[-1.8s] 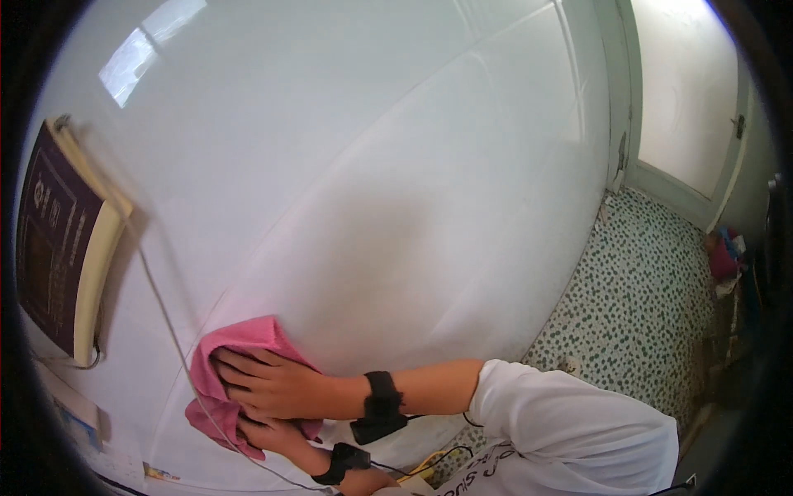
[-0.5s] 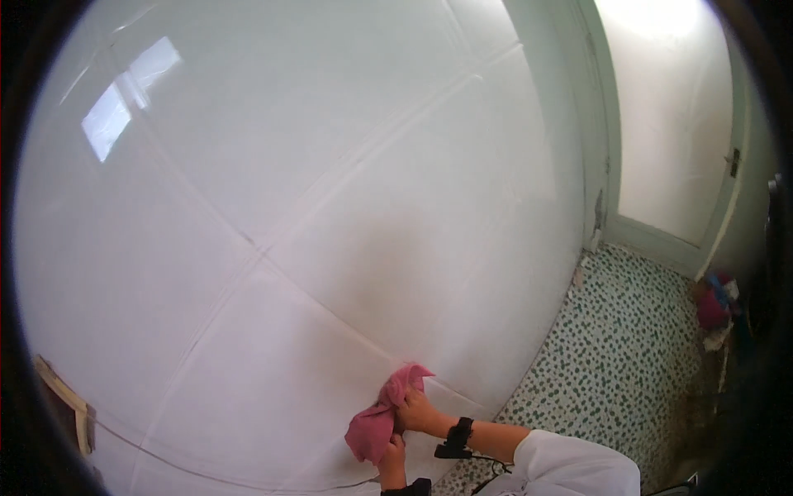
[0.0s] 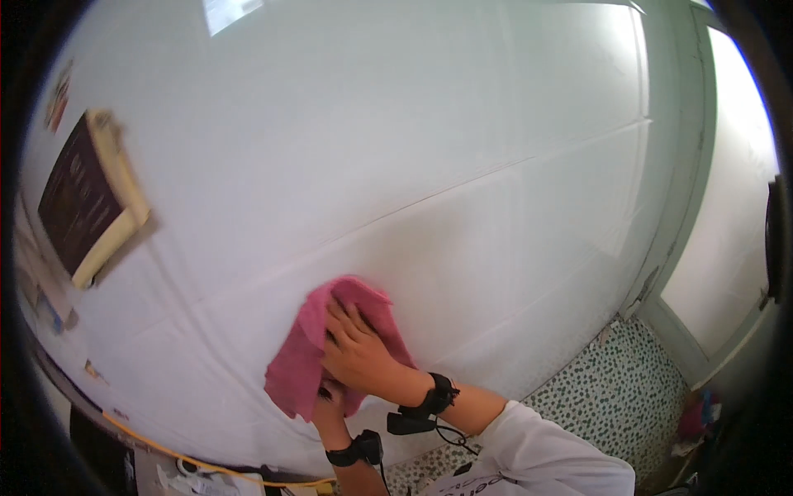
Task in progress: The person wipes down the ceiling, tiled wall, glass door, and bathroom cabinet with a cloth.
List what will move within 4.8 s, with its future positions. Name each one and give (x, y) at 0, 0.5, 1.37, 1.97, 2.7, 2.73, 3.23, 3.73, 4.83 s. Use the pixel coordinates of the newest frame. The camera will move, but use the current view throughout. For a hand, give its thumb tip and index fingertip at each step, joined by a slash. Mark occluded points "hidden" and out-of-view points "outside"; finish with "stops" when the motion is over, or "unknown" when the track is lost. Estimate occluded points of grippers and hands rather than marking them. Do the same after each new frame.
pink cleaning cloth: (320, 345) (249, 400) (383, 354) (453, 375) (284, 429) (283, 427) (367, 402) (458, 383) (380, 433)
left hand: (323, 377)/(313, 365) (295, 410)/(289, 407) (407, 363)/(396, 354) (459, 386)/(457, 374) (306, 433)/(292, 426) (307, 434)/(293, 427) (388, 412)/(384, 402) unknown
right hand: (328, 356)/(320, 329) (248, 424)/(225, 408) (414, 343)/(409, 326) (470, 374)/(481, 356) (300, 440)/(287, 431) (299, 442)/(287, 432) (390, 406)/(381, 401) (485, 375)/(485, 367) (393, 433)/(412, 413)

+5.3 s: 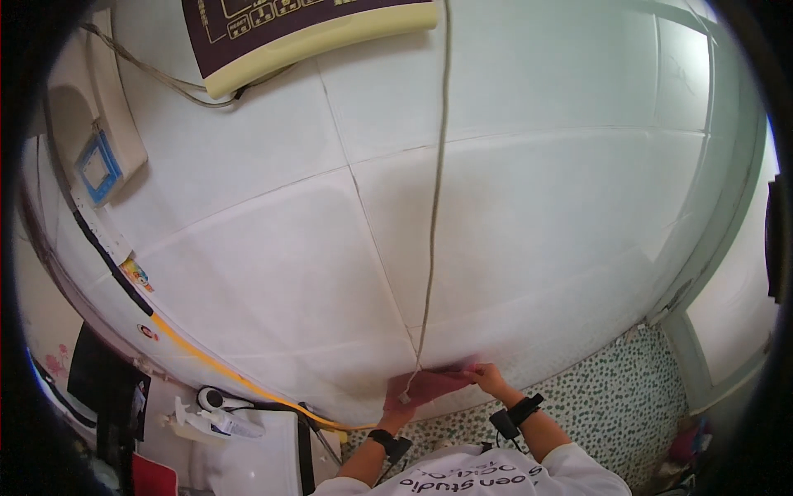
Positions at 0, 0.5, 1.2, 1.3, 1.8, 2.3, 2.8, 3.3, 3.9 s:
pink cleaning cloth: (429, 386) (425, 435) (359, 350) (340, 315) (334, 312) (258, 231) (276, 310) (218, 296) (239, 246)
left hand: (414, 401)/(417, 390) (421, 446)/(422, 438) (318, 377)/(311, 356) (301, 332)/(298, 313) (319, 312)/(305, 295) (239, 253)/(220, 236) (259, 314)/(245, 298) (211, 302)/(201, 290) (233, 275)/(227, 261)
right hand: (466, 375)/(468, 374) (468, 446)/(465, 444) (421, 356)/(418, 351) (396, 322)/(393, 312) (342, 313)/(347, 288) (271, 263)/(281, 215) (272, 317)/(263, 292) (225, 314)/(218, 289) (266, 219)/(247, 215)

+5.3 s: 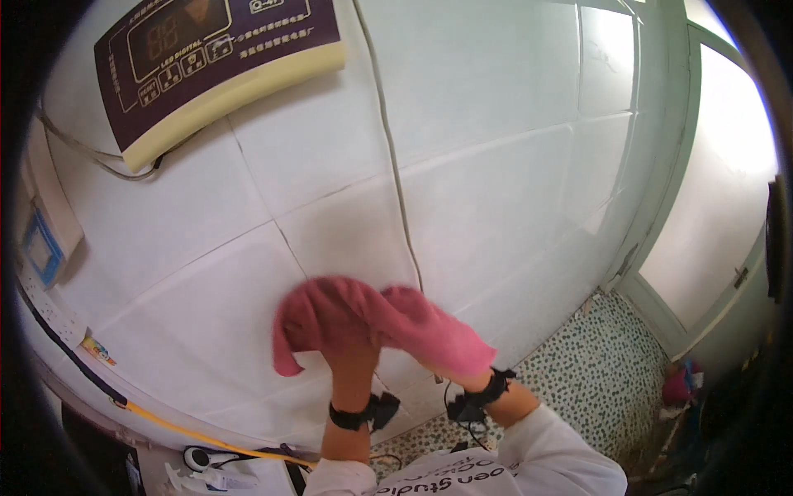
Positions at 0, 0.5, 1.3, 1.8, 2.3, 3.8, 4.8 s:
pink cleaning cloth: (378, 320) (393, 315) (365, 311) (308, 285) (288, 370) (386, 396) (474, 458)
left hand: (390, 315)/(360, 291) (396, 330)/(384, 313) (339, 320)/(314, 301) (284, 311)/(259, 289) (275, 366)/(243, 352) (372, 415)/(367, 405) (458, 474)/(465, 467)
right hand: (393, 320)/(388, 315) (452, 311)/(432, 327) (371, 300)/(377, 297) (331, 304)/(322, 280) (280, 384)/(246, 368) (398, 397)/(398, 387) (498, 441)/(497, 450)

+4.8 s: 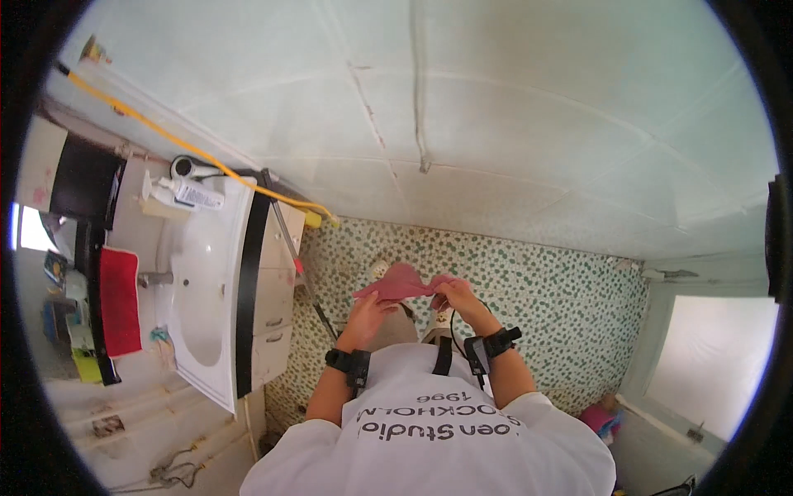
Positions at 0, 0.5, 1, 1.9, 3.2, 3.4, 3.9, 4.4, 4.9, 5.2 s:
pink cleaning cloth: (404, 284) (436, 208) (582, 108) (621, 124) (593, 100) (632, 119) (755, 136) (697, 185) (615, 184) (578, 172)
left hand: (375, 290)/(388, 288) (386, 203)/(403, 198) (491, 93)/(515, 92) (569, 105)/(568, 89) (517, 106)/(514, 80) (546, 112)/(542, 83) (732, 123)/(732, 111) (695, 192)/(701, 184) (615, 170)/(613, 162) (539, 144)/(530, 137)
right hand: (439, 285)/(431, 294) (462, 219)/(455, 216) (581, 127)/(588, 117) (634, 142)/(642, 126) (622, 95)/(632, 76) (690, 116)/(695, 88) unknown

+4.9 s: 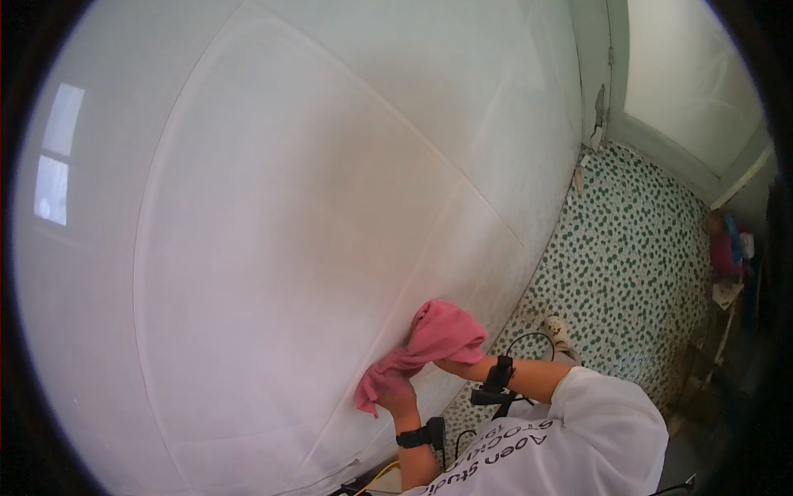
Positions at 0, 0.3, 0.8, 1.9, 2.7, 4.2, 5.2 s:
pink cleaning cloth: (419, 350) (392, 390) (387, 407) (457, 248) (435, 398) (714, 210) hidden
left hand: (395, 368)/(388, 365) (360, 413)/(356, 411) (391, 415)/(371, 407) (454, 269)/(443, 262) (422, 422)/(416, 414) (682, 199)/(685, 198) unknown
right hand: (431, 361)/(427, 353) (402, 401)/(398, 393) (421, 383)/(418, 395) (499, 194)/(489, 198) (452, 381)/(445, 385) (736, 219)/(726, 218) unknown

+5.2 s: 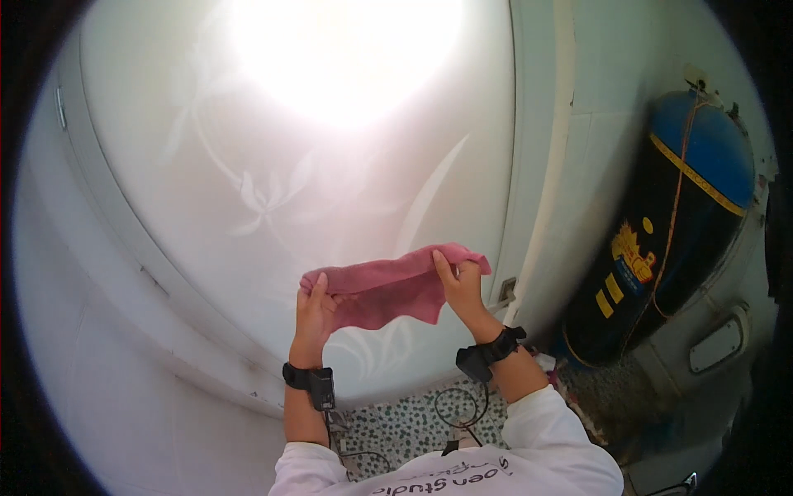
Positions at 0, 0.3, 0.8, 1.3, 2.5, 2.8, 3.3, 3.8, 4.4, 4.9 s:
pink cleaning cloth: (388, 289) (399, 241) (396, 252) (318, 223) (271, 315) (228, 271) (289, 331) (289, 267) (435, 209) (454, 133)
left hand: (323, 276)/(336, 273) (319, 234)/(327, 234) (331, 257)/(331, 244) (292, 236)/(262, 209) (259, 314)/(231, 302) (216, 274)/(181, 258) (288, 338)/(276, 329) (270, 288)/(242, 264) (410, 215)/(401, 181) (412, 140)/(399, 98)
right hand: (439, 257)/(436, 260) (438, 205)/(438, 206) (441, 209)/(444, 201) (358, 209)/(374, 171) (295, 313)/(285, 287) (244, 257)/(236, 219) (296, 325)/(285, 314) (309, 267)/(305, 234) (456, 216)/(475, 186) (480, 132)/(505, 103)

